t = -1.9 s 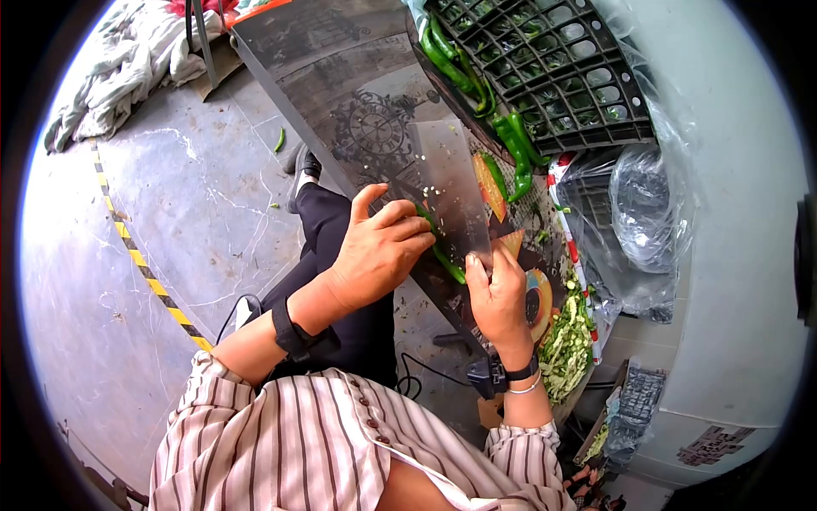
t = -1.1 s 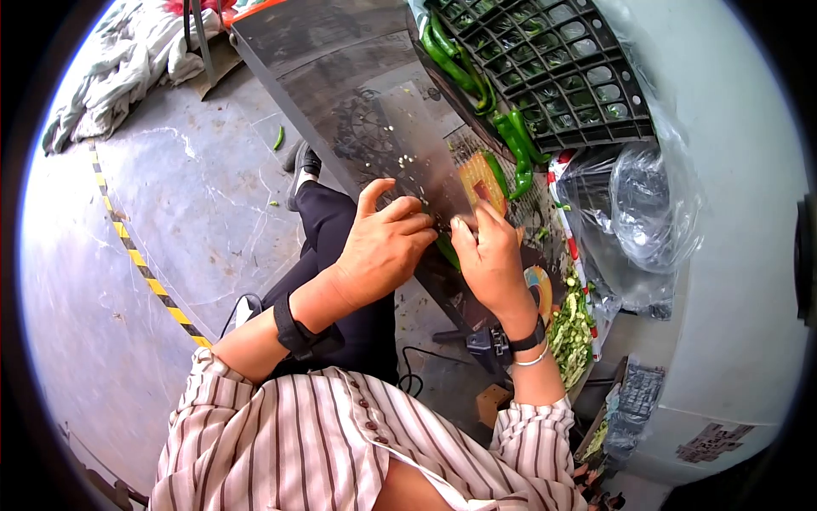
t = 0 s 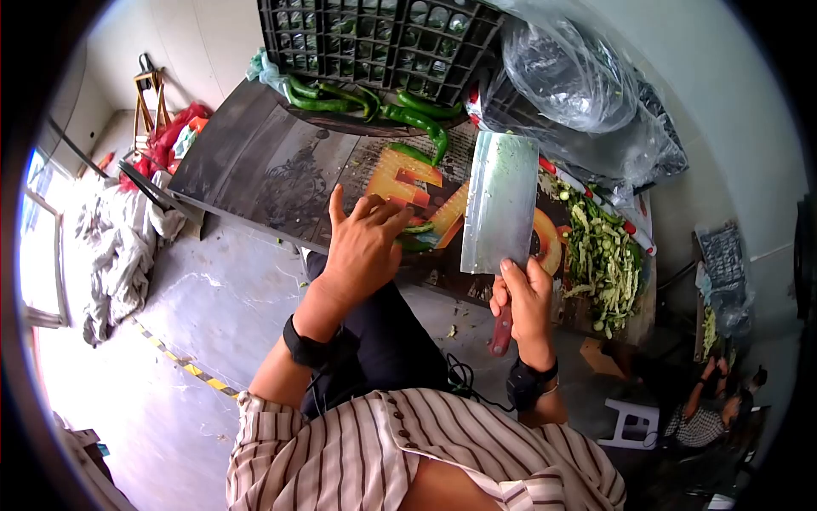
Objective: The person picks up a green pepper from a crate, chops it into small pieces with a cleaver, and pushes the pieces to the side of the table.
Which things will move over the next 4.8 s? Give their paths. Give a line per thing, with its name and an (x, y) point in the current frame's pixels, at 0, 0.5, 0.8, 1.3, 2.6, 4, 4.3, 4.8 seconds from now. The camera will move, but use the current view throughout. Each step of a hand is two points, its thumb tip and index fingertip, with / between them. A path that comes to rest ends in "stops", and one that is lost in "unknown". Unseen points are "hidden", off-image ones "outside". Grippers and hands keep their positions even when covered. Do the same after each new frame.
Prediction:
cleaver with reddish-brown handle: (500, 224) (509, 240) (510, 245) (509, 249) (505, 251) (441, 206) (425, 208) (421, 212)
left hand: (394, 241)/(409, 210) (405, 245)/(418, 229) (403, 247)/(411, 234) (409, 230)/(411, 218) (430, 257)/(424, 223) (402, 237)/(409, 227) (400, 237)/(406, 227) (392, 240)/(396, 230)
right hand: (503, 258)/(499, 266) (512, 273)/(506, 280) (512, 277)/(504, 281) (511, 280)/(505, 288) (508, 282)/(501, 289) (483, 232)/(493, 231) (470, 225)/(479, 221) (466, 230)/(479, 225)

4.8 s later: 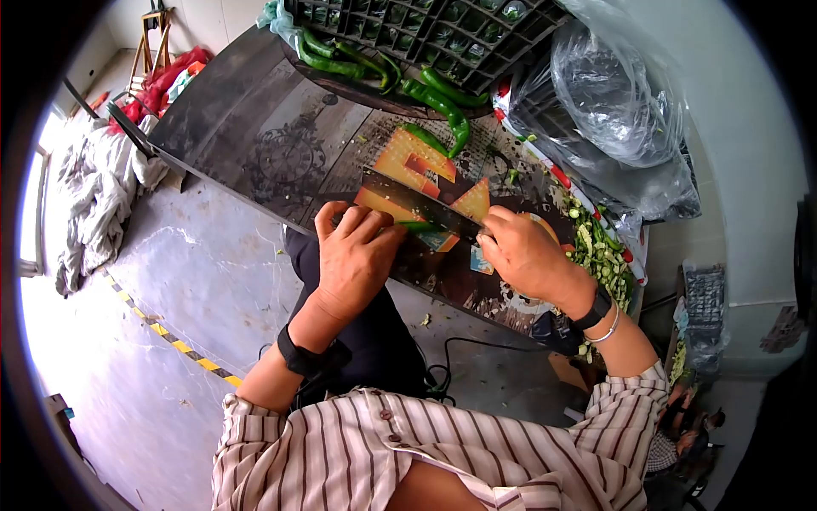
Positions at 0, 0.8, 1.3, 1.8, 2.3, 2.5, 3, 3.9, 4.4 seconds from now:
cleaver with reddish-brown handle: (431, 211) (424, 200) (424, 200) (405, 177) (413, 192) (409, 196) (399, 177) (393, 190) (392, 195)
long green pepper: (411, 227) (412, 227) (409, 226) (409, 226) (408, 227) (408, 227) (408, 227) (390, 229) (389, 229)
left hand: (394, 236)/(400, 226) (390, 234)/(399, 227) (390, 235)/(399, 225) (391, 235)/(399, 227) (391, 234)/(398, 228) (390, 233)/(399, 227) (389, 235)/(397, 227) (375, 239)/(375, 231) (376, 238)/(374, 231)
right hand: (479, 241)/(492, 236) (471, 229)/(484, 229) (470, 231)/(483, 231) (443, 210)/(455, 210) (459, 227)/(472, 225) (453, 231)/(468, 231) (446, 210)/(456, 209) (436, 222)/(447, 218) (440, 231)/(453, 228)

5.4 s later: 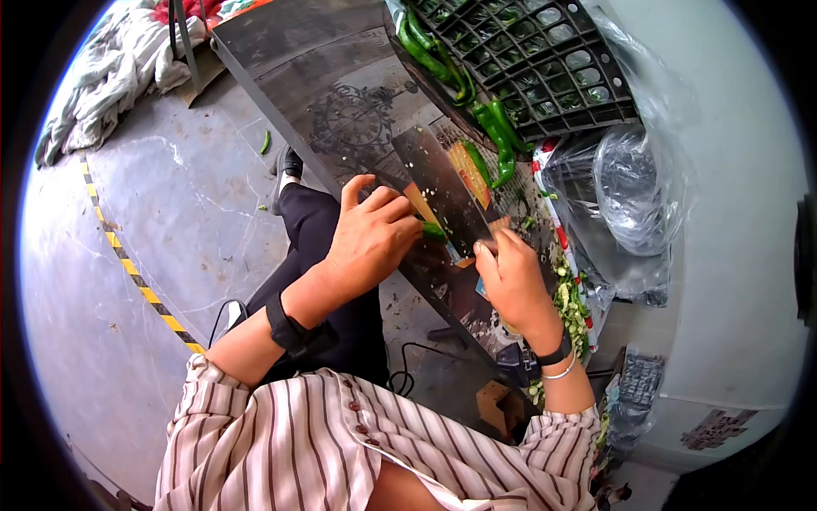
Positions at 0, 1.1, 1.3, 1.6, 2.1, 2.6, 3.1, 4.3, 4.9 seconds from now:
cleaver with reddish-brown handle: (447, 198) (434, 198) (427, 179) (432, 169) (429, 194) (412, 176) (419, 191) (418, 164) (422, 190)
right hand: (479, 243)/(486, 245) (467, 240)/(476, 242) (459, 224)/(468, 228) (465, 213)/(473, 218) (461, 242)/(471, 243) (447, 217)/(457, 222) (455, 239)/(465, 243) (447, 206)/(458, 209) (458, 242)/(468, 244)

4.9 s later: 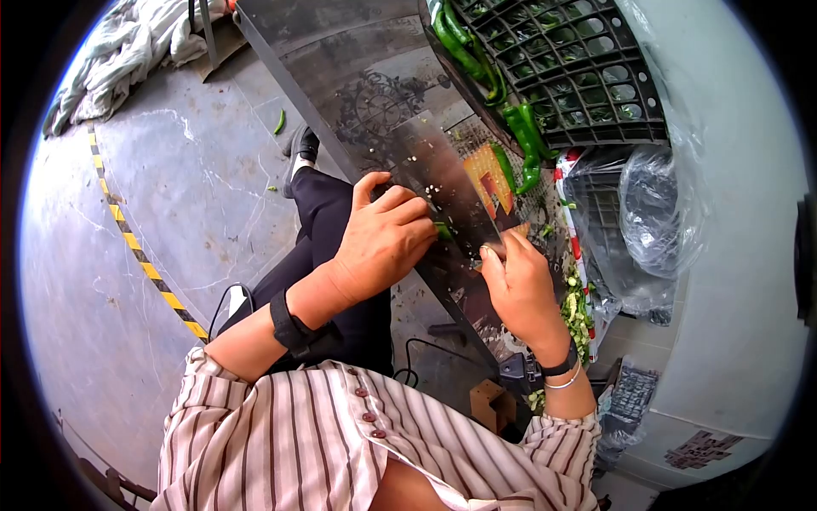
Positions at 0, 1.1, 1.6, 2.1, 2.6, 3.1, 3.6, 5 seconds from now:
cleaver with reddish-brown handle: (451, 192) (440, 193) (431, 192) (445, 184) (433, 191) (527, 205) (501, 309) (485, 306)
long green pepper: (442, 230) (441, 228) (436, 227) (437, 229) (446, 217) (456, 206) (456, 206) (490, 246)
left hand: (427, 234)/(426, 231) (429, 234)/(429, 229) (422, 235)/(425, 230) (424, 234)/(428, 231) (422, 235)/(426, 232) (428, 231)/(431, 229) (452, 214)/(472, 193) (436, 212)/(455, 198)
right hand: (483, 249)/(492, 251) (474, 247)/(486, 250) (468, 246)/(479, 246) (478, 240)/(486, 242) (470, 244)/(481, 245) (523, 245)/(520, 261) (501, 331)/(492, 336) (482, 333)/(470, 340)

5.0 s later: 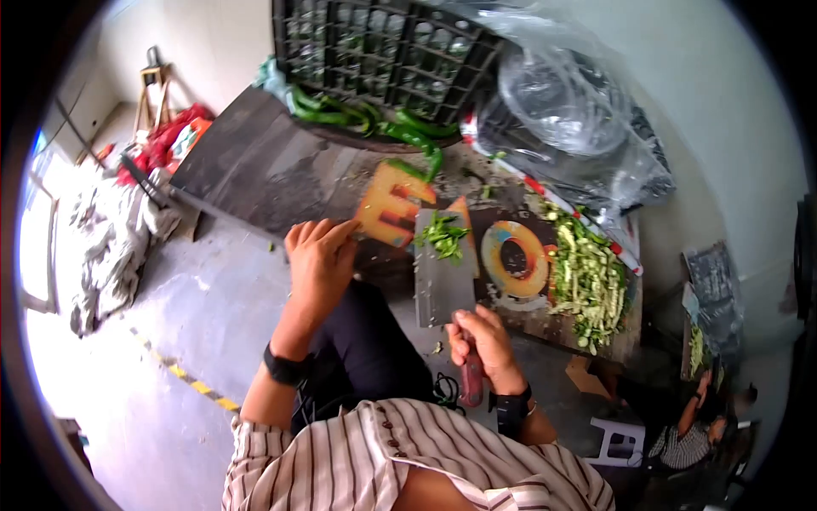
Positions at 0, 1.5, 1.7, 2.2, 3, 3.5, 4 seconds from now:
cleaver with reddish-brown handle: (447, 286) (568, 148) (377, 230) (361, 227) (561, 302) (510, 276) (514, 292)
left hand: (351, 240)/(356, 222) (247, 266)/(246, 249) (249, 274)/(248, 257) (238, 287)/(238, 272) (277, 279)/(283, 263) (302, 230)/(311, 211) (399, 165)/(406, 160)
right hand: (458, 310)/(454, 322) (587, 179)/(587, 199) (406, 267)/(409, 273) (364, 246)/(367, 250) (557, 321)/(554, 324) (515, 297)/(510, 305) (525, 314)/(513, 325)

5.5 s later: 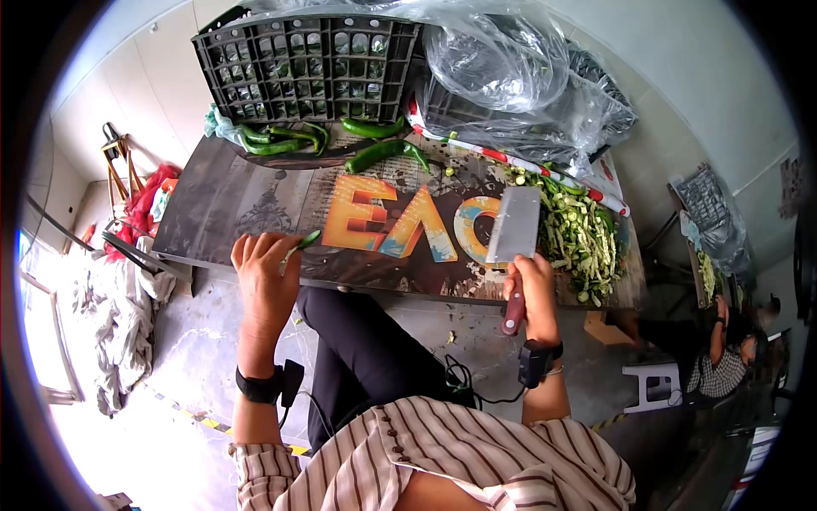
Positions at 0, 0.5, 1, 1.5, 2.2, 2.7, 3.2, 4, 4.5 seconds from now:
cleaver with reddish-brown handle: (514, 243) (546, 270) (539, 342) (588, 299) (532, 320) (562, 357) (507, 285) (520, 212) (384, 198)
short green pepper piece: (304, 243) (345, 246) (344, 245) (344, 245) (344, 244) (346, 245) (345, 247) (342, 244) (340, 242)
left hand: (292, 250)/(296, 238) (325, 251)/(329, 241) (326, 249)/(329, 240) (328, 250)/(329, 241) (328, 248)/(329, 240) (328, 251)/(329, 242) (331, 252)/(330, 244) (346, 261)/(353, 249) (349, 269)/(347, 256)
right hand: (517, 252)/(513, 260) (551, 291)/(545, 300) (539, 359)/(536, 369) (588, 342)/(585, 318) (522, 363)/(535, 333) (547, 392)/(563, 365) (523, 304)/(518, 306) (517, 266)/(515, 258) (416, 232)/(425, 239)

